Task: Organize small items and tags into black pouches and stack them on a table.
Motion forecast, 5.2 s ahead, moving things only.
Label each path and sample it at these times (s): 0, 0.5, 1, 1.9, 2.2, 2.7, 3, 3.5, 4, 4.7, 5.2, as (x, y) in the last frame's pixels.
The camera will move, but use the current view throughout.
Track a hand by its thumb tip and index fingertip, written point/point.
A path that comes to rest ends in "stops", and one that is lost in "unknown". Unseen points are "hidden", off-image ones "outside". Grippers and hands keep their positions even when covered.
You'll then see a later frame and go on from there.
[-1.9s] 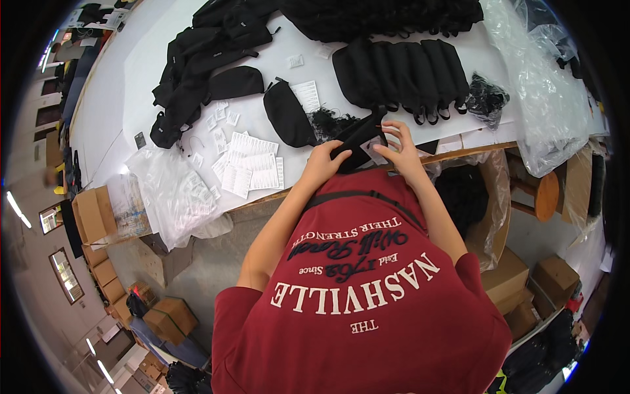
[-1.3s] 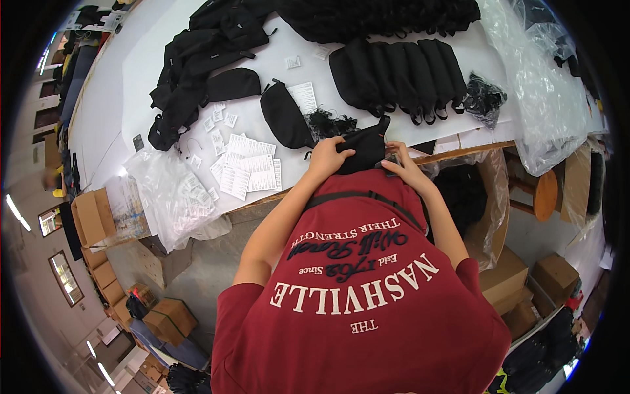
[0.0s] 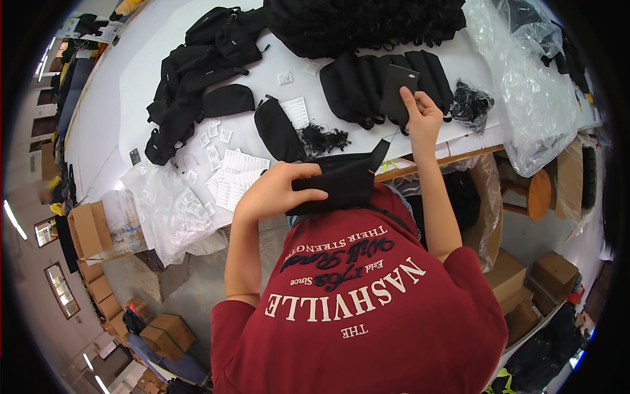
black zip pouch: (335, 183) (341, 169) (342, 164) (288, 138) (288, 137) (322, 159) (308, 153) (292, 129) (323, 157) (467, 59) (454, 82)
left hand: (324, 197)/(313, 186) (340, 176)/(338, 168) (235, 138)/(226, 132) (287, 143)/(287, 127) (293, 143)/(281, 123) (329, 158)/(328, 142) (313, 142)/(316, 132) (271, 125)/(282, 116) (295, 170)/(282, 141) (258, 180)/(234, 175) (258, 185)/(239, 186)
right hand: (409, 89)/(408, 105) (360, 178)/(375, 172) (371, 183)/(381, 173) (343, 140)/(343, 132) (358, 143)/(358, 139) (354, 100)/(356, 84) (342, 137)/(346, 129) (341, 168)/(323, 136) (370, 154)/(354, 129) (466, 86)/(477, 74) (362, 140)/(363, 132)

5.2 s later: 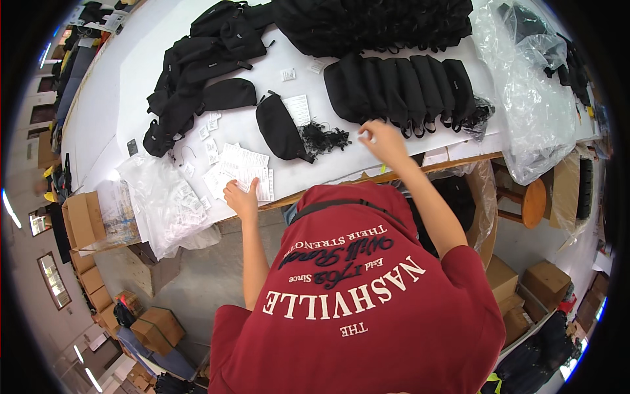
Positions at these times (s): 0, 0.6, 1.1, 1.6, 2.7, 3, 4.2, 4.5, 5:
black and white hang tag: hidden hidden hidden (229, 181) (273, 163) (312, 168) (316, 169) (328, 175) (328, 192)
thin black tag string: hidden (383, 144) (367, 134) (361, 149) (346, 153) (326, 154) (323, 154) (325, 163) (325, 175)
left hand: (256, 181)/(236, 181) (260, 182)/(240, 186) (260, 181)/(234, 185) (252, 179)/(225, 185) (264, 167)/(269, 153) (326, 185)/(322, 147) (319, 172)/(317, 162) (321, 173)/(322, 167) (319, 177)/(322, 177)
right hand: (363, 140)/(364, 133) (412, 149)/(415, 147) (366, 150)/(370, 143) (358, 151)/(363, 150) (345, 159)/(348, 157) (326, 158)/(332, 155) (331, 161)/(336, 158) (334, 162)/(337, 158) (331, 181)/(331, 175)

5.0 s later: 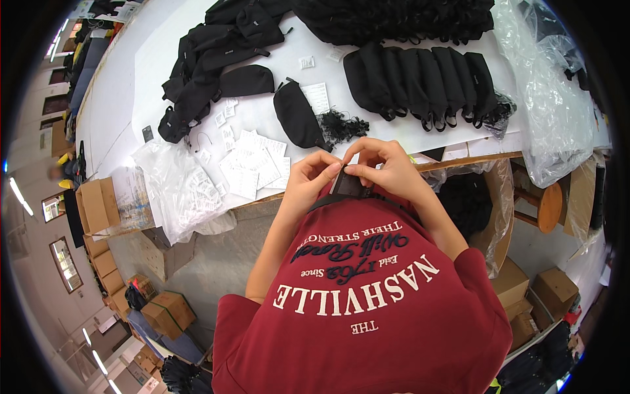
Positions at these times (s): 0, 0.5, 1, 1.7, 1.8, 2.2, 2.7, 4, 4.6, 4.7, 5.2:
black zip pouch: (297, 115) (297, 115) (297, 115) (300, 141) (306, 148) (306, 148) (316, 145) (320, 151) (320, 177) (318, 181) (323, 177)
black and white hang tag: (345, 182) (346, 193) (348, 165) (344, 166) (344, 166) (343, 164) (343, 160) hidden (362, 144) (360, 148) (378, 138)
thin black tag string: (343, 164) (345, 179) (339, 148) hidden hidden hidden hidden hidden hidden hidden hidden
left hand: (337, 166)/(340, 167) (343, 179)/(344, 178) (327, 138)/(329, 139) (304, 168)/(300, 165) (305, 169)/(302, 168) (307, 166)/(305, 163) (331, 172)/(330, 174) (350, 184)/(345, 176) (300, 170)/(306, 160) (298, 179)/(303, 167) (301, 187)/(298, 179)
right hand: (349, 171)/(349, 165) (350, 183)/(353, 178) (357, 164)/(358, 167) (344, 161)/(346, 161) (332, 169)/(331, 164) (329, 168)/(331, 164) (357, 155)/(349, 152) (355, 182)/(355, 171) (378, 160)/(387, 150) (378, 160)/(386, 150) (399, 144)/(407, 137)

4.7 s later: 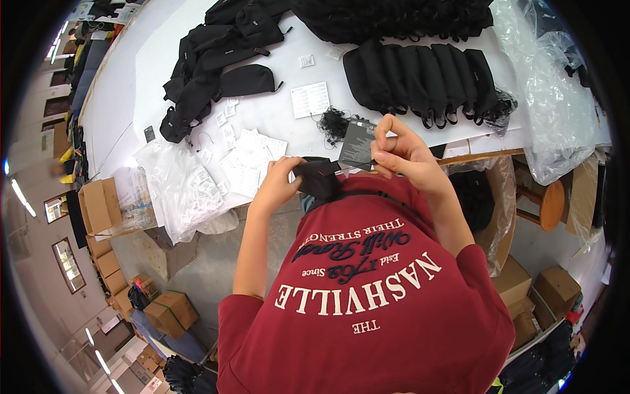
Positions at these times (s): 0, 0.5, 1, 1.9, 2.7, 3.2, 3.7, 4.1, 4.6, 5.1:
black zip pouch: (318, 179) (322, 176) (346, 189) (332, 177) (352, 175) (354, 151) (342, 160) (341, 156) (329, 142) (301, 118)
black and white hang tag: (358, 146) (377, 136) (403, 139) (436, 145) (382, 101) (341, 125) hidden hidden hidden hidden
left hand: (299, 178)/(303, 166) (302, 186)/(298, 178) (320, 198)/(317, 191) (313, 179)/(309, 179) (339, 197)/(329, 187) (335, 170)/(338, 156) (296, 125)/(293, 120) (239, 139)/(227, 139) (316, 135)/(310, 123) (311, 128)/(305, 111)
right hand: (377, 157)/(385, 148) (398, 141)/(405, 134) (362, 144)/(348, 150) (432, 161)/(423, 134) (390, 93)/(388, 110) (358, 132)/(368, 128) (360, 168)/(375, 153) (362, 163)/(377, 155) (347, 154)/(362, 147) (353, 120)/(361, 121)

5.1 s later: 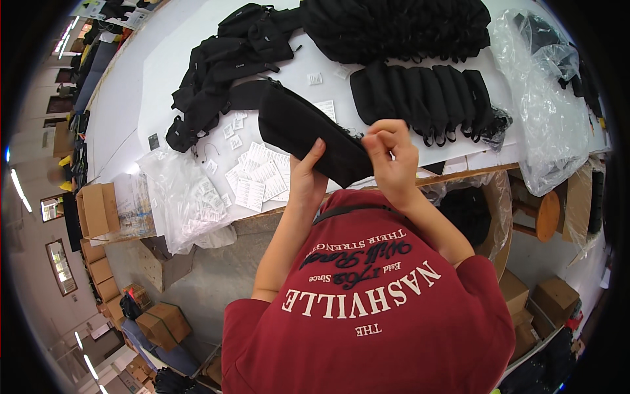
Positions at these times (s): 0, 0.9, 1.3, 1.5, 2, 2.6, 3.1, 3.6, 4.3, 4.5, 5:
black zip pouch: (313, 133) (360, 149) (325, 126) (308, 122) (343, 144) (387, 132) (483, 96) stops
black and white hang tag: hidden hidden hidden hidden hidden hidden hidden (262, 176) (252, 177) (254, 173) (296, 159)
thin black tag string: hidden hidden hidden hidden hidden hidden hidden (366, 147) (415, 148) (394, 146) (393, 143)
left hand: (323, 143)/(316, 127) (360, 155)/(362, 145) (316, 124)/(332, 119) (293, 118)/(312, 114) (309, 153)/(287, 133) (322, 171)/(323, 145) (290, 186)/(263, 168) (279, 180)/(273, 166) (264, 184)/(244, 186) (259, 183)/(247, 181) (285, 166)/(289, 153)
right hand: (364, 136)/(371, 137) (390, 99)/(392, 86) (363, 161)/(368, 153) (359, 179)/(363, 166) (374, 165)/(369, 135) (418, 134)/(416, 118) (472, 118)/(482, 104) (368, 154)/(371, 149) (440, 148)/(444, 145) (407, 151)/(410, 145) (391, 147)/(394, 147)

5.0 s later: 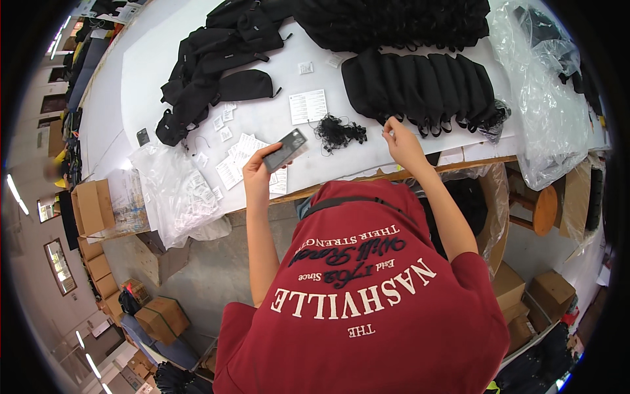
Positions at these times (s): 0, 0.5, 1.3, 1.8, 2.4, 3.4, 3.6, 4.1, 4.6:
black and white hang tag: (285, 150) (333, 151) (335, 165) (334, 174) (307, 163) (265, 186) (270, 187) hidden hidden
thin black tag string: (386, 132) (349, 137) (337, 147) (334, 156) (309, 142) hidden hidden hidden hidden
black zip pouch: (245, 86) (245, 86) (245, 86) (245, 86) (245, 86) (245, 86) (245, 86) (262, 101) (277, 104)
left hand: (274, 157)/(278, 143) (339, 161)/(335, 144) (334, 165)/(329, 164) (327, 160)/(331, 159) (291, 132)/(293, 135) (220, 123)/(221, 119) (237, 111)/(240, 106) (222, 128)/(229, 117) (256, 170)/(261, 167)
right hand: (384, 135)/(387, 136) (349, 142)/(351, 143) (344, 154)/(348, 149) (340, 163)/(341, 159) (322, 154)/(322, 159) (262, 165)/(263, 165) (265, 170)/(267, 169) (265, 180)/(268, 179) (256, 191)/(260, 186)

